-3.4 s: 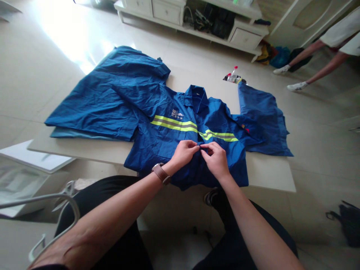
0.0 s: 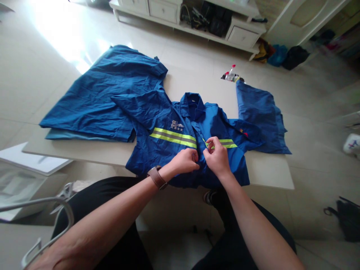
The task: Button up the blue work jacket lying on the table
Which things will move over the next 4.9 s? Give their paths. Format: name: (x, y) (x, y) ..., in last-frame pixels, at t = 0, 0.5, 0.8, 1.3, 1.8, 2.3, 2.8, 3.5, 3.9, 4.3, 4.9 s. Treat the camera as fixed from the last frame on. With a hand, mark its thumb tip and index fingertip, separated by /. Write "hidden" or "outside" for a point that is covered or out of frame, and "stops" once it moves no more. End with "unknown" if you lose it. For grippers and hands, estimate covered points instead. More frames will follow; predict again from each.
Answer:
left hand: (195, 167)/(197, 163) (191, 153)/(193, 150) (188, 149)/(186, 148) (188, 149)/(189, 148) (193, 147)/(197, 146) (196, 144)/(198, 143) (198, 143)/(198, 143) (201, 141)/(199, 143) (201, 140)/(198, 142) stops
right hand: (206, 150)/(205, 144) (207, 155)/(205, 148) (207, 155)/(200, 152) (207, 155)/(199, 152) (206, 150)/(201, 143) (208, 144)/(204, 141) (204, 141)/(202, 141) (202, 141)/(201, 142) stops

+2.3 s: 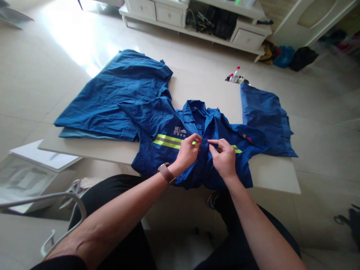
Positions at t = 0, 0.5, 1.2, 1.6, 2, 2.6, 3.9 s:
left hand: (200, 145)/(201, 144) (201, 143)/(201, 143) (204, 142)/(203, 143) (205, 140)/(201, 143) (203, 141)/(200, 143) (204, 141)/(199, 142) (203, 142)/(195, 139)

